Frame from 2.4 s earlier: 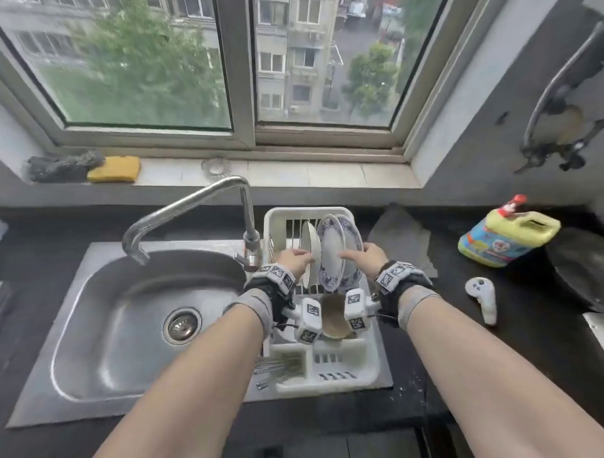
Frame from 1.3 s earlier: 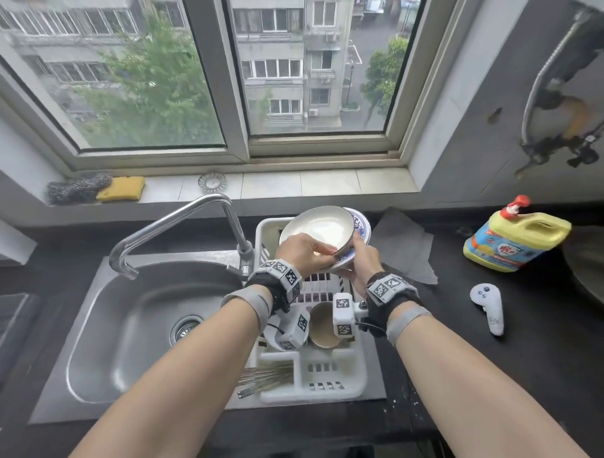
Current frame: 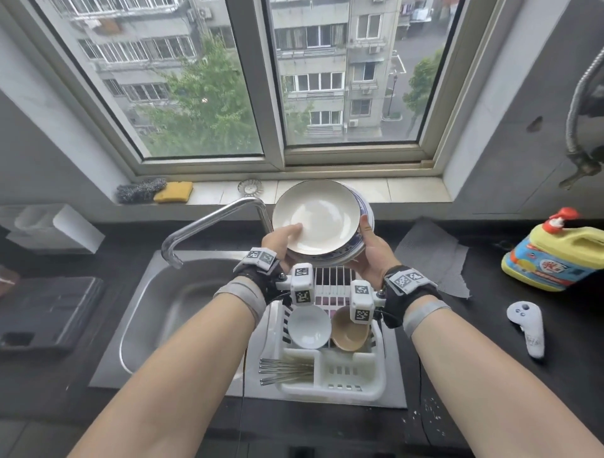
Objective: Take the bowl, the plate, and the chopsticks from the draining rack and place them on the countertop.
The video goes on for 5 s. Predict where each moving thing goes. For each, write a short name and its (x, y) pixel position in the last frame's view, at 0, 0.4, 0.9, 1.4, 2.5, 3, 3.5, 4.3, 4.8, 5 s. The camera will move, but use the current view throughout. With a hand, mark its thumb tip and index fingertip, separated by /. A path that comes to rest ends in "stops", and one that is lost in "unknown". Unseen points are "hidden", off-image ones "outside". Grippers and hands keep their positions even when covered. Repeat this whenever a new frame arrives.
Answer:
cream plate with dark rim: (316, 218) (301, 250) (260, 302) (256, 305) (284, 289) (293, 292) (284, 290) (271, 300) (236, 335) (217, 346)
blue-patterned plate: (327, 227) (303, 256) (261, 307) (257, 310) (287, 293) (297, 296) (286, 294) (277, 305) (242, 339) (224, 351)
small white bowl: (309, 327) (309, 327) (308, 330) (321, 305) (292, 280) (303, 284) (293, 282) (280, 295) hidden hidden
brown bowl: (350, 330) (350, 330) (350, 330) (350, 330) (350, 330) (347, 333) (351, 290) (284, 282) (232, 320) (214, 334)
left hand: (304, 230)/(300, 236) (284, 259)/(289, 267) (246, 315)/(250, 315) (246, 318)/(248, 320) (260, 280)/(271, 291) (261, 288)/(281, 289) (253, 287)/(275, 290) (239, 300)/(271, 307) (206, 335)/(236, 345) (179, 350)/(212, 355)
right hand: (360, 215)/(343, 231) (326, 258)/(323, 251) (322, 313)/(327, 317) (340, 316)/(343, 315) (355, 281)/(356, 292) (357, 321)/(359, 320) (368, 288)/(369, 288) (291, 268)/(287, 264) (246, 290)/(256, 282) (275, 297)/(270, 296)

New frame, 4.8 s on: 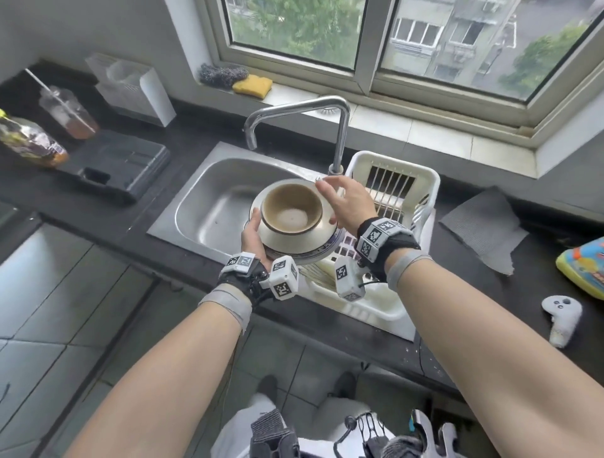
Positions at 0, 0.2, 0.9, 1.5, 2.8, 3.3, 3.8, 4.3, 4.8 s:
cream plate with dark rim: (293, 219) (275, 222) (250, 237) (284, 246) hidden hidden outside outside outside
blue-patterned plate: (297, 225) (279, 228) (254, 243) (287, 253) hidden hidden outside outside outside
brown bowl: (292, 208) (269, 214) (241, 230) (276, 240) hidden hidden hidden hidden hidden
bundle of metal chopsticks: (319, 275) (319, 275) (320, 260) (380, 262) hidden hidden outside outside outside
left hand: (272, 206)/(288, 231) (245, 212)/(267, 230) (222, 224)/(245, 240) (252, 226)/(279, 245) unknown
right hand: (319, 178)/(324, 180) (337, 199)/(332, 199) (311, 259)/(314, 262) (380, 247)/(373, 256) unknown

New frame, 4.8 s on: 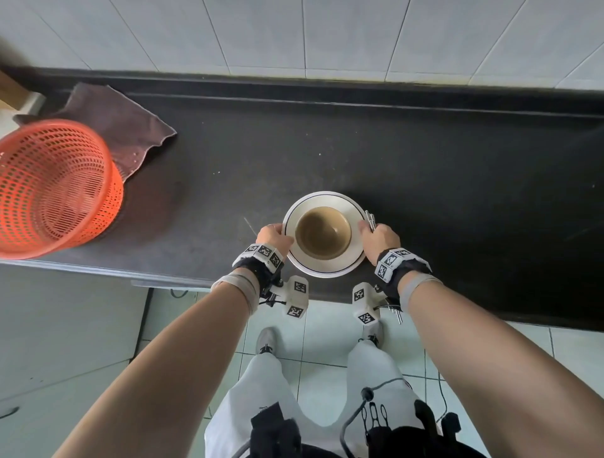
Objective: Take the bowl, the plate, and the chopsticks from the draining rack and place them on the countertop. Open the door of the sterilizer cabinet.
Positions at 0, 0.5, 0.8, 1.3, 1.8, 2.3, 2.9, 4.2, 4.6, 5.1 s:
bundle of metal chopsticks: (376, 236) (386, 170) (364, 156) (341, 178) (343, 185) (330, 204) (327, 208) stops
left hand: (288, 241)/(296, 231) (317, 189)/(313, 184) (355, 183)/(344, 161) (325, 186)/(320, 196) (325, 189)/(318, 197) (306, 203)/(306, 200) (286, 216)/(308, 209) (294, 147)/(301, 144) unknown
right hand: (361, 221)/(369, 237) (409, 138)/(376, 157) (382, 127)/(362, 148) (366, 166)/(370, 169) (369, 167)/(364, 185) (364, 199)/(360, 205) (355, 199)/(358, 187) (381, 157)/(379, 151) outside unknown

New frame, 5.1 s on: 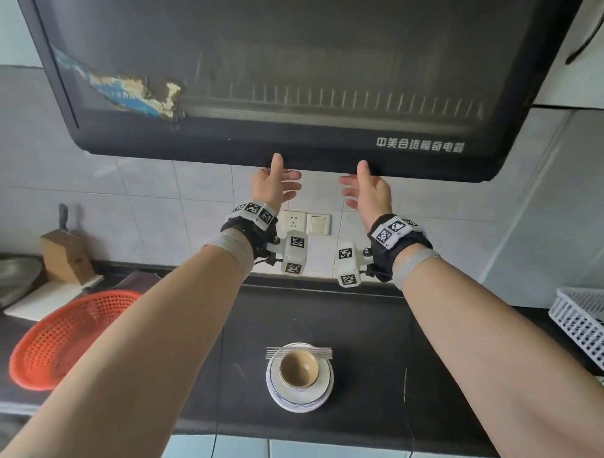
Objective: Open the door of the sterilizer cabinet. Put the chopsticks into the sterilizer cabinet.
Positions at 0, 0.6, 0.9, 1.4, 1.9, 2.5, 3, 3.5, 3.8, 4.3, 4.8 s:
black sterilizer cabinet door: (288, 71) (267, 43) outside outside outside outside outside outside outside hidden hidden
left hand: (277, 154)/(290, 172) (260, 159)/(278, 181) (238, 131)/(265, 158) outside outside outside outside outside (269, 165)/(277, 186) (270, 335)/(271, 337) (265, 351)/(259, 344)
right hand: (363, 163)/(347, 179) (377, 169)/(359, 189) (410, 148)/(374, 170) outside unknown

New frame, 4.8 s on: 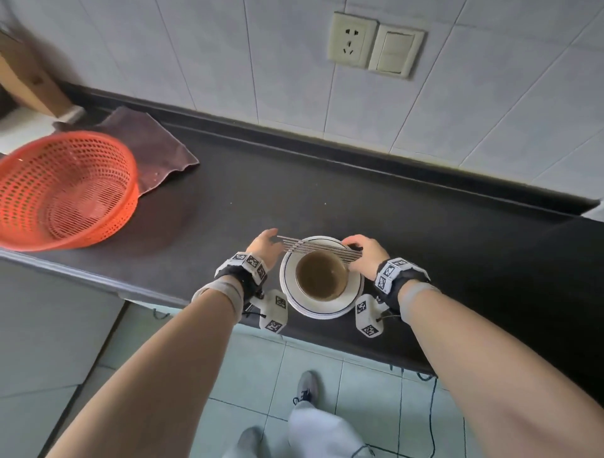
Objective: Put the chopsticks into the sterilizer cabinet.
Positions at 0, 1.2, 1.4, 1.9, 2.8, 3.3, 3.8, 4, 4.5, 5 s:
bundle of metal chopsticks: (318, 248) (320, 212) (288, 202) (234, 207) (242, 203) (243, 188) (218, 187) (191, 180) (153, 214) (188, 208)
single metal chopstick: hidden (307, 169) (307, 169) (307, 169) (295, 180) (253, 166) hidden hidden hidden hidden
left hand: (281, 245)/(275, 231) (303, 217)/(294, 222) (292, 193)/(299, 206) (232, 201)/(236, 202) (241, 195)/(242, 198) (245, 181)/(244, 183) (217, 174)/(222, 179) (185, 172)/(184, 175) (138, 220)/(132, 226) (186, 227)/(175, 236)
right hand: (348, 270)/(340, 248) (344, 234)/(340, 225) (308, 216)/(307, 206) (275, 186)/(279, 193) (299, 182)/(302, 177) (261, 167)/(260, 166) (236, 187)/(236, 182) (245, 184)/(246, 198) (209, 236)/(210, 287) (273, 244)/(258, 308)

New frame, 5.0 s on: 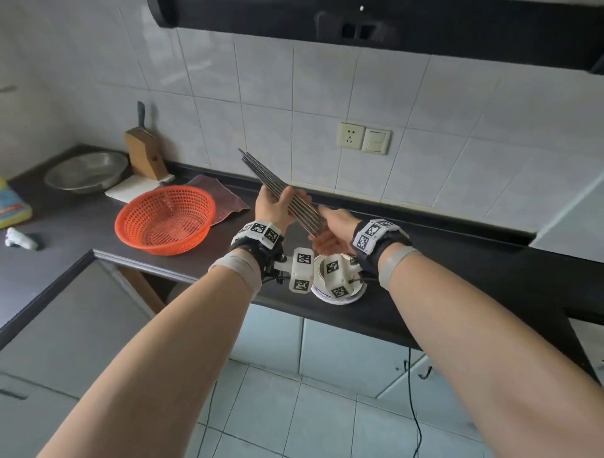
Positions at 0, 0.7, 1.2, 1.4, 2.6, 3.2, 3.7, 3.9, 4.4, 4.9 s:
bundle of metal chopsticks: (283, 193) (281, 187) (270, 158) (270, 153) outside outside outside outside outside outside
left hand: (291, 190)/(288, 192) (293, 187)/(295, 189) (280, 157)/(278, 157) (261, 139)/(264, 141) outside outside outside outside outside outside
right hand: (321, 206)/(311, 240) (310, 218)/(310, 218) (293, 195)/(296, 208) (288, 183)/(299, 200) outside outside outside outside outside outside

